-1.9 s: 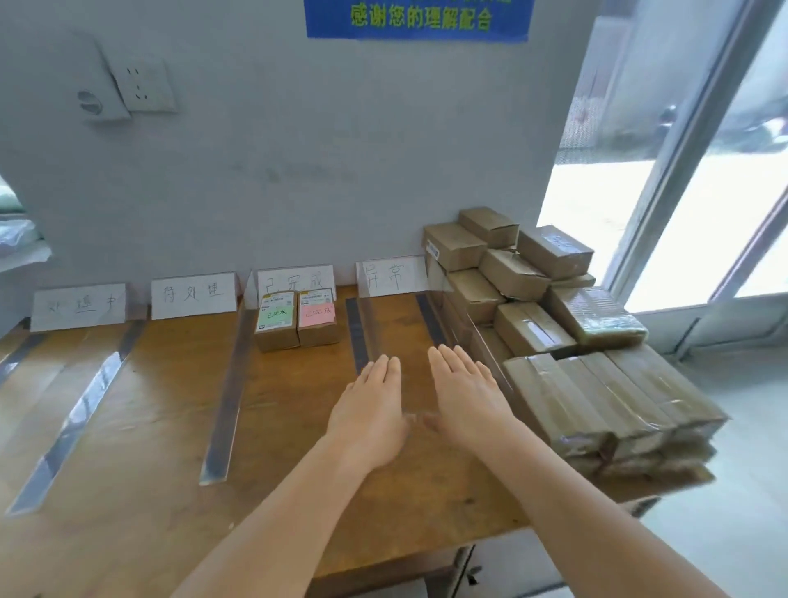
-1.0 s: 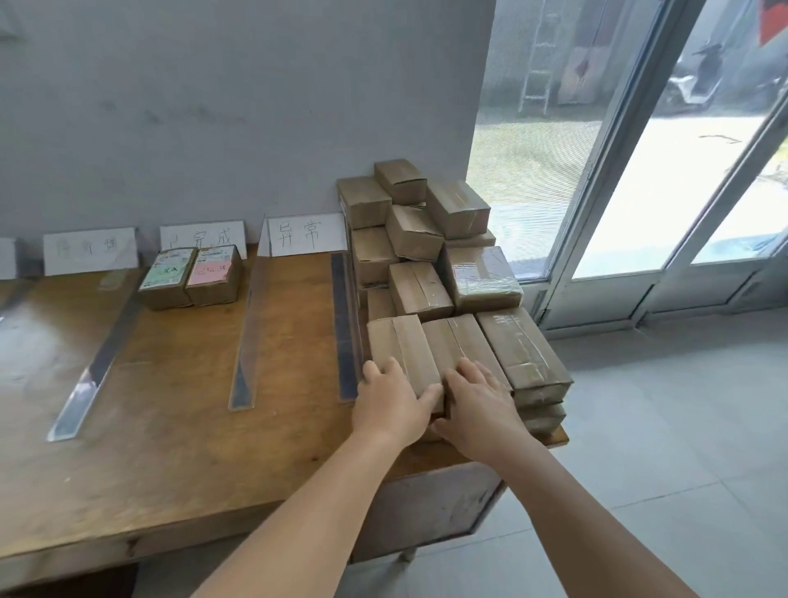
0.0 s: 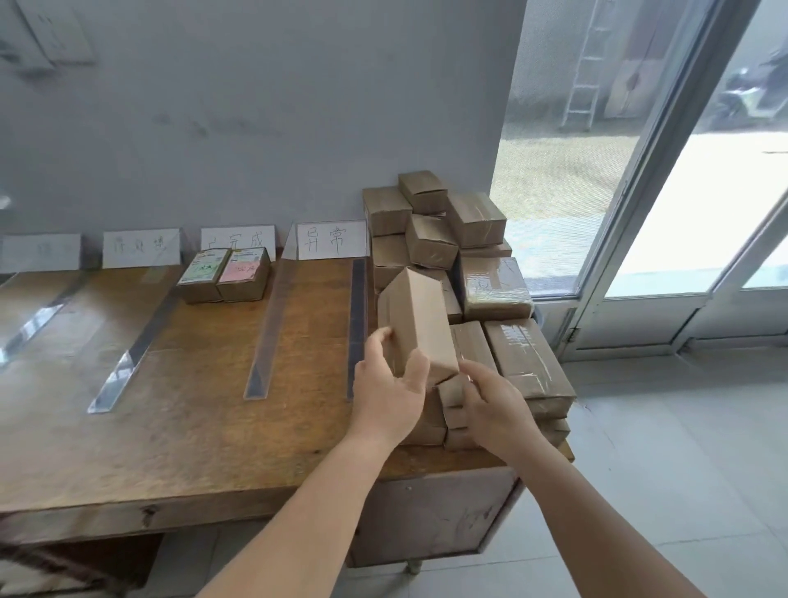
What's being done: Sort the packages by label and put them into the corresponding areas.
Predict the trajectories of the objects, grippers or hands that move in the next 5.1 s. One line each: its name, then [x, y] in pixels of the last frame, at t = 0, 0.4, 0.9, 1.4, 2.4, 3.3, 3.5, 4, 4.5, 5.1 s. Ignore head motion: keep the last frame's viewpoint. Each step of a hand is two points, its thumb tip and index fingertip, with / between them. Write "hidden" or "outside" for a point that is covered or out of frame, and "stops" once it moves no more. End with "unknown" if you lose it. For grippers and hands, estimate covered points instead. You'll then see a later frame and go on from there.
cardboard box with pink 待处理 note: [417, 325] [424, 321] [407, 335] [352, 395] [324, 435] [326, 435] [318, 432] [311, 470] [318, 438] [287, 439]
cardboard box with pink 已完成 note: [472, 354] [472, 354] [472, 354] [472, 354] [472, 354] [451, 360] [400, 337] [337, 364] [366, 408] [357, 422]
left hand: [424, 344]/[393, 319] [414, 336]/[435, 337] [390, 376]/[396, 361] [314, 373]/[307, 343] [323, 441]/[309, 405] [321, 438]/[304, 404] [340, 402]/[336, 380] [333, 403]/[307, 361] [312, 460]/[289, 447] [274, 466]/[268, 447]
right hand: [466, 382]/[444, 359] [449, 353]/[446, 326] [451, 368]/[463, 339] [364, 385]/[348, 309] [344, 429]/[359, 388] [423, 384]/[465, 354] [398, 368]/[422, 338] [353, 389]/[362, 366] [374, 442]/[401, 401] [370, 457]/[381, 422]

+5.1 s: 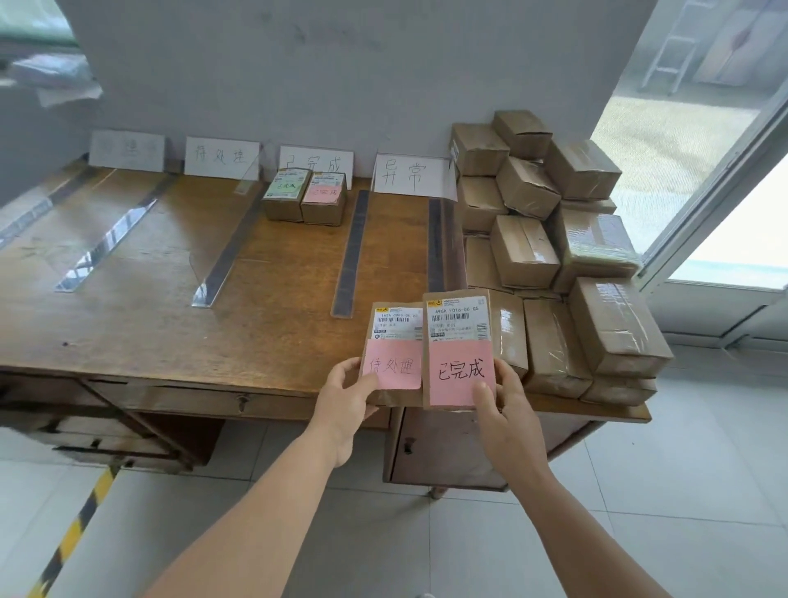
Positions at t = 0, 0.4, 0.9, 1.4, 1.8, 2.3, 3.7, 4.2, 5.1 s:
cardboard box with pink 待处理 note: [395, 353] [312, 315] [185, 239] [154, 160] [160, 166] [174, 185] [186, 183] [193, 189] [193, 189]
cardboard box with pink 已完成 note: [458, 349] [387, 317] [268, 245] [270, 216] [266, 233] stops
left hand: [381, 374]/[373, 358] [292, 357]/[281, 331] [149, 277]/[140, 246] [129, 181]/[120, 160] [138, 184]/[130, 163] [141, 192]/[139, 181] [171, 192]/[165, 169] [192, 218]/[179, 178] [381, 366]/[378, 302]
right hand: [477, 381]/[485, 352] [405, 353]/[410, 324] [275, 280]/[300, 252] [274, 221]/[295, 215] [271, 234]/[287, 230] [266, 217]/[288, 221] [173, 178]/[187, 155] [210, 210]/[225, 169] [401, 367]/[440, 314]

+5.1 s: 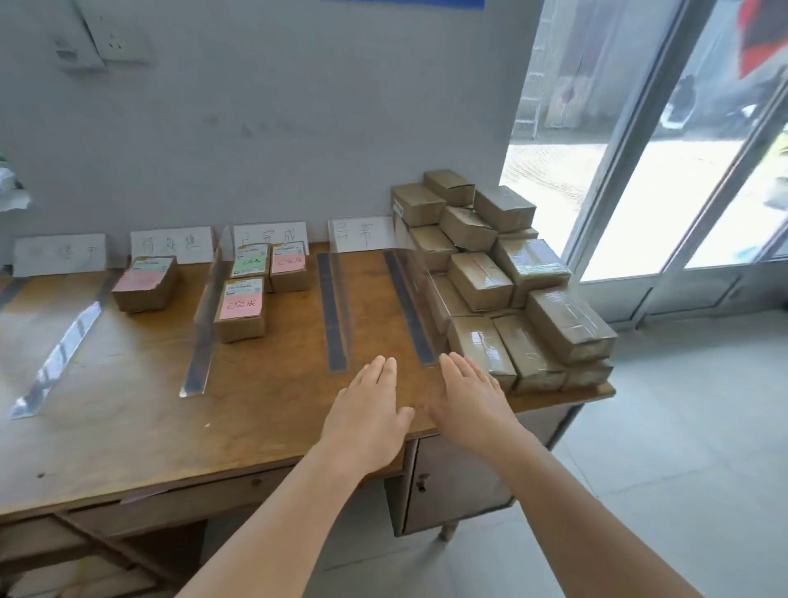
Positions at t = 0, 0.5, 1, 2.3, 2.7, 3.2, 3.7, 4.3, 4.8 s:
cardboard box with pink 待处理 note: [570, 323] [570, 323] [569, 311] [548, 333] [567, 368] [511, 325] [511, 330] [528, 322] [528, 329]
cardboard box with yellow 待处理 note: [587, 374] [587, 374] [587, 374] [587, 374] [587, 374] [587, 374] [579, 336] [612, 322] [626, 309]
left hand: [414, 397]/[393, 344] [543, 375]/[521, 331] [552, 371]/[527, 335] [541, 352]/[526, 318] [549, 349]/[545, 309] [537, 361]/[518, 318] [522, 354]/[513, 320] [565, 343]/[539, 307] [632, 338]/[599, 310]
right hand: [425, 396]/[443, 343] [564, 358]/[586, 319] [560, 335]/[596, 296] [569, 325]/[584, 288] [568, 358]/[548, 338] [531, 326]/[523, 341] [561, 367]/[577, 339] [631, 337]/[618, 321] [650, 341]/[628, 330]

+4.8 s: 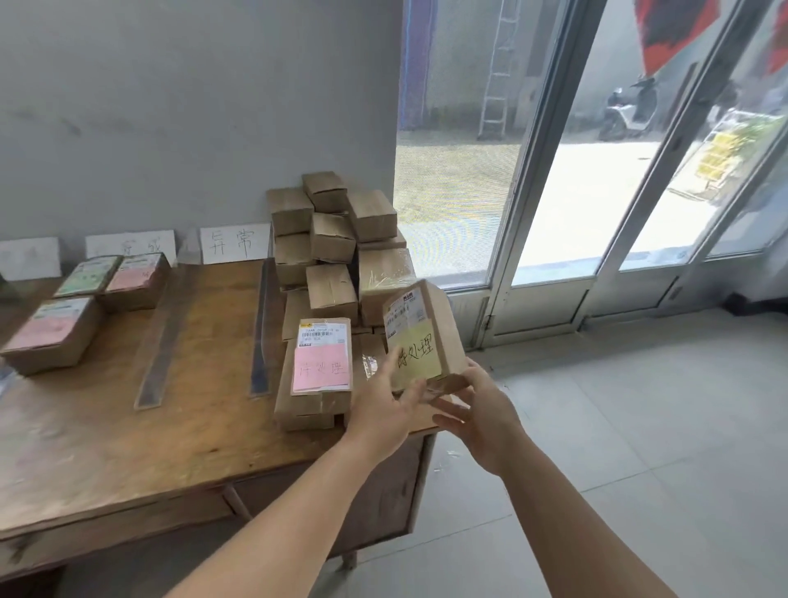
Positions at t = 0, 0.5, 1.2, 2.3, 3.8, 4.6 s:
cardboard box with pink 待处理 note: [323, 363] [323, 363] [323, 361] outside outside outside
cardboard box with yellow 待处理 note: [422, 338] [398, 345] [379, 348] outside outside outside
left hand: [424, 372]/[403, 336] [388, 367]/[382, 346] [307, 375]/[297, 373] outside outside outside
right hand: [457, 372]/[437, 360] [400, 347]/[408, 361] [409, 367]/[409, 352] [37, 467]/[35, 443] outside outside

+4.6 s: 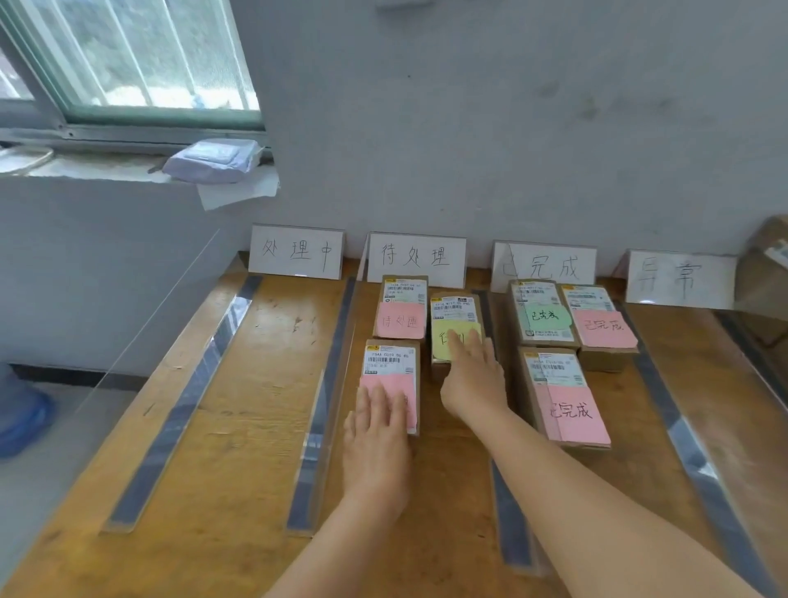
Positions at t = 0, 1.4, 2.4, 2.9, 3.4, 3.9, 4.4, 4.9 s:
cardboard box with yellow 待处理 note: [456, 330] [445, 306] stops
left hand: [395, 436]/[390, 373] outside/[471, 500] outside outside outside outside outside outside
right hand: [456, 379]/[457, 322] [557, 547]/[560, 442] outside outside outside outside outside outside

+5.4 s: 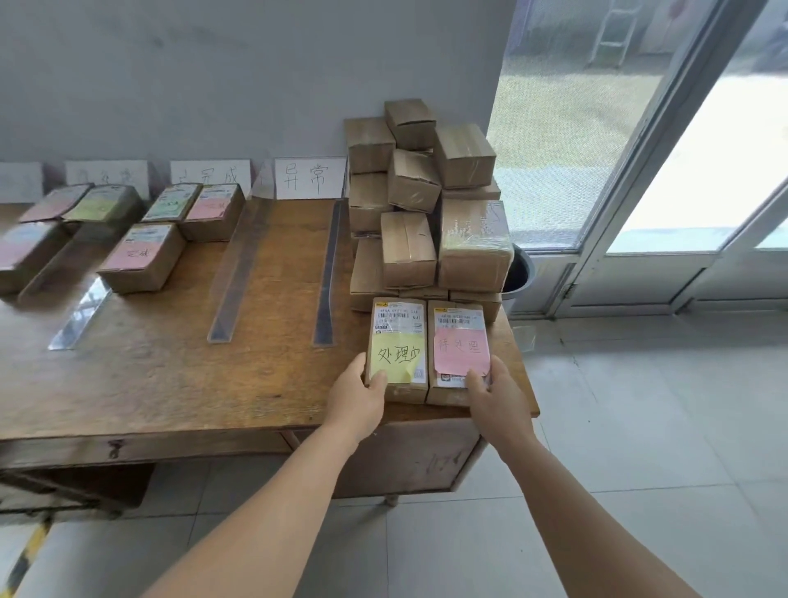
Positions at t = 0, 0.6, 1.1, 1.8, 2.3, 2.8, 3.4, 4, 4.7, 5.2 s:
cardboard box with yellow 处理中 note: [398, 349] [362, 279] [114, 249] outside outside outside outside outside outside outside
cardboard box with pink 待处理 note: [459, 351] [442, 277] [243, 241] outside outside [56, 248] [73, 251] stops
left hand: [380, 368]/[372, 349] [341, 322]/[319, 289] [85, 295]/[74, 263] outside outside outside outside outside outside outside
right hand: [474, 371]/[469, 357] [457, 317]/[467, 275] [254, 284]/[270, 237] outside outside [43, 252]/[70, 243] outside outside outside outside

